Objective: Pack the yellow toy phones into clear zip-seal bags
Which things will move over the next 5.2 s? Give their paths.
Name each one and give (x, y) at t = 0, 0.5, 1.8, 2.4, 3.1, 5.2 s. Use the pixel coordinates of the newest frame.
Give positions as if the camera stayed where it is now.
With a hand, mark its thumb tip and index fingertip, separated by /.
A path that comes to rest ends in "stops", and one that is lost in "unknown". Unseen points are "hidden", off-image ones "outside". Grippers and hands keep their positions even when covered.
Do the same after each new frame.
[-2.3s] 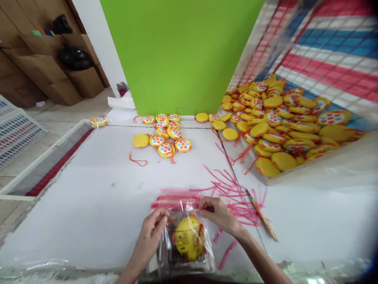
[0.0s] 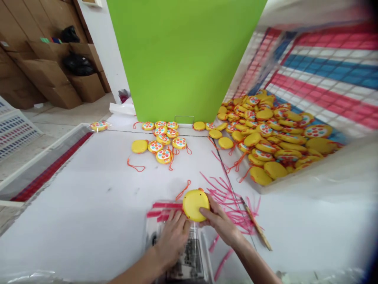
yellow toy phone: (196, 205) (198, 239) (186, 253) (184, 258) (186, 247) hidden
clear zip-seal bag: (183, 248) (183, 257) (184, 253) (180, 259) (184, 251) hidden
pink peel-off strip: hidden hidden hidden (173, 218) (232, 216) hidden
left hand: (184, 228)/(189, 227) (178, 230)/(186, 221) (173, 217)/(173, 225) (173, 224)/(178, 230) (169, 221)/(172, 226) (164, 153)/(159, 151)
right hand: (200, 208)/(199, 191) (205, 243)/(193, 215) unknown

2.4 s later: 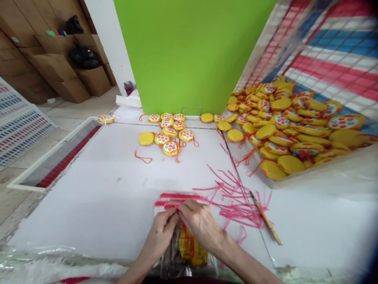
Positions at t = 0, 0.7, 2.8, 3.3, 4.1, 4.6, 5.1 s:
yellow toy phone: (193, 246) (194, 237) hidden hidden hidden hidden hidden
clear zip-seal bag: (188, 246) (192, 239) hidden hidden hidden hidden hidden
yellow toy phone: (171, 148) (171, 148) (172, 148) (176, 151) (192, 213) (193, 220) (197, 204)
clear zip-seal bag: hidden hidden (180, 219) (180, 219) (180, 219) (180, 219) (189, 240)
pink peel-off strip: (180, 208) (240, 208) hidden hidden hidden hidden hidden
left hand: (180, 213)/(185, 219) (176, 211)/(179, 215) (171, 145)/(166, 143) (179, 154)/(172, 150) (179, 222)/(183, 209) (184, 223)/(191, 212) (185, 225)/(189, 221)
right hand: (182, 212)/(182, 216) (257, 209)/(253, 210) unknown

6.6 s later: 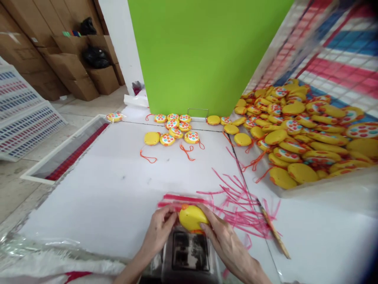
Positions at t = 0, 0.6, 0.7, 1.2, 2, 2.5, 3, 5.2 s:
yellow toy phone: (193, 219) (194, 253) (194, 254) (193, 248) (193, 247) (193, 246) (192, 244) hidden
pink peel-off strip: hidden hidden hidden (225, 205) (197, 210) (220, 208) hidden hidden
left hand: (177, 211)/(177, 217) (182, 215)/(186, 220) (182, 216)/(187, 222) (178, 215)/(182, 219) (179, 214)/(182, 217) (176, 215)/(178, 218) (175, 213)/(177, 215) (146, 141)/(147, 143)
right hand: (205, 222)/(196, 204) (187, 217)/(185, 220) (186, 216)/(182, 220) (235, 203)/(231, 203) (203, 213)/(201, 210) (236, 205)/(234, 206) (281, 222)/(283, 206) unknown

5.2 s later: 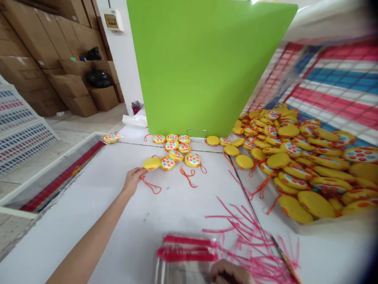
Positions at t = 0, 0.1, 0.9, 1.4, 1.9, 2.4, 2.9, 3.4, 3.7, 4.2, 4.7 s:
yellow toy phone: (152, 164) (155, 174) (213, 279) outside outside outside outside outside outside outside outside
clear zip-seal bag: hidden (185, 270) outside outside outside outside outside outside outside outside outside
pink peel-off strip: hidden hidden hidden hidden hidden hidden hidden hidden (188, 273) (190, 276) (261, 260)
left hand: (145, 166)/(146, 168) (146, 173)/(146, 177) outside/(198, 266) (195, 280)/(198, 274) outside/(203, 283) outside (185, 271)/(186, 272) (189, 283)/outside outside outside/(194, 275) (180, 281)/outside

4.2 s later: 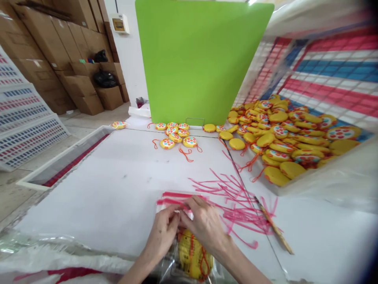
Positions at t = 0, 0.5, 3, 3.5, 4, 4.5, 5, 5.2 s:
yellow toy phone: (195, 255) (192, 247) hidden hidden hidden hidden hidden hidden
clear zip-seal bag: (190, 252) (188, 244) hidden hidden hidden hidden hidden hidden
yellow toy phone: (175, 138) (175, 138) (175, 138) (175, 138) (175, 138) (183, 158) hidden hidden
yellow toy phone: (161, 126) (161, 126) (161, 126) (161, 126) (161, 126) (161, 126) (161, 135) (162, 142)
yellow toy phone: (172, 125) (172, 125) (172, 125) (172, 125) (169, 123) (168, 134) (182, 157) (182, 157)
yellow toy phone: (172, 131) (172, 131) (172, 131) (172, 131) (172, 131) (178, 148) hidden hidden
yellow toy phone: (184, 133) (184, 133) (184, 133) (184, 133) (184, 133) (184, 133) (184, 133) (180, 145)
yellow toy phone: (167, 144) (167, 144) (167, 144) (167, 144) (167, 144) (162, 153) stops
pink peel-off strip: (182, 207) (242, 209) hidden hidden hidden hidden hidden hidden
left hand: (181, 213)/(185, 210) (174, 210)/(175, 215) unknown
right hand: (185, 210)/(184, 210) (257, 210)/(260, 216) unknown

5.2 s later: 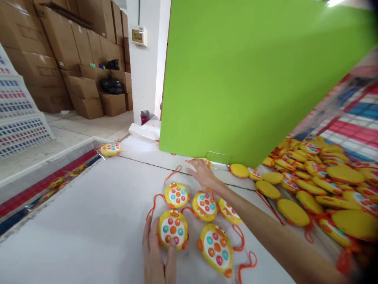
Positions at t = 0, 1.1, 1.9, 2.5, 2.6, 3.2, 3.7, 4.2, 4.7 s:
yellow toy phone: (204, 164) (223, 200) stops

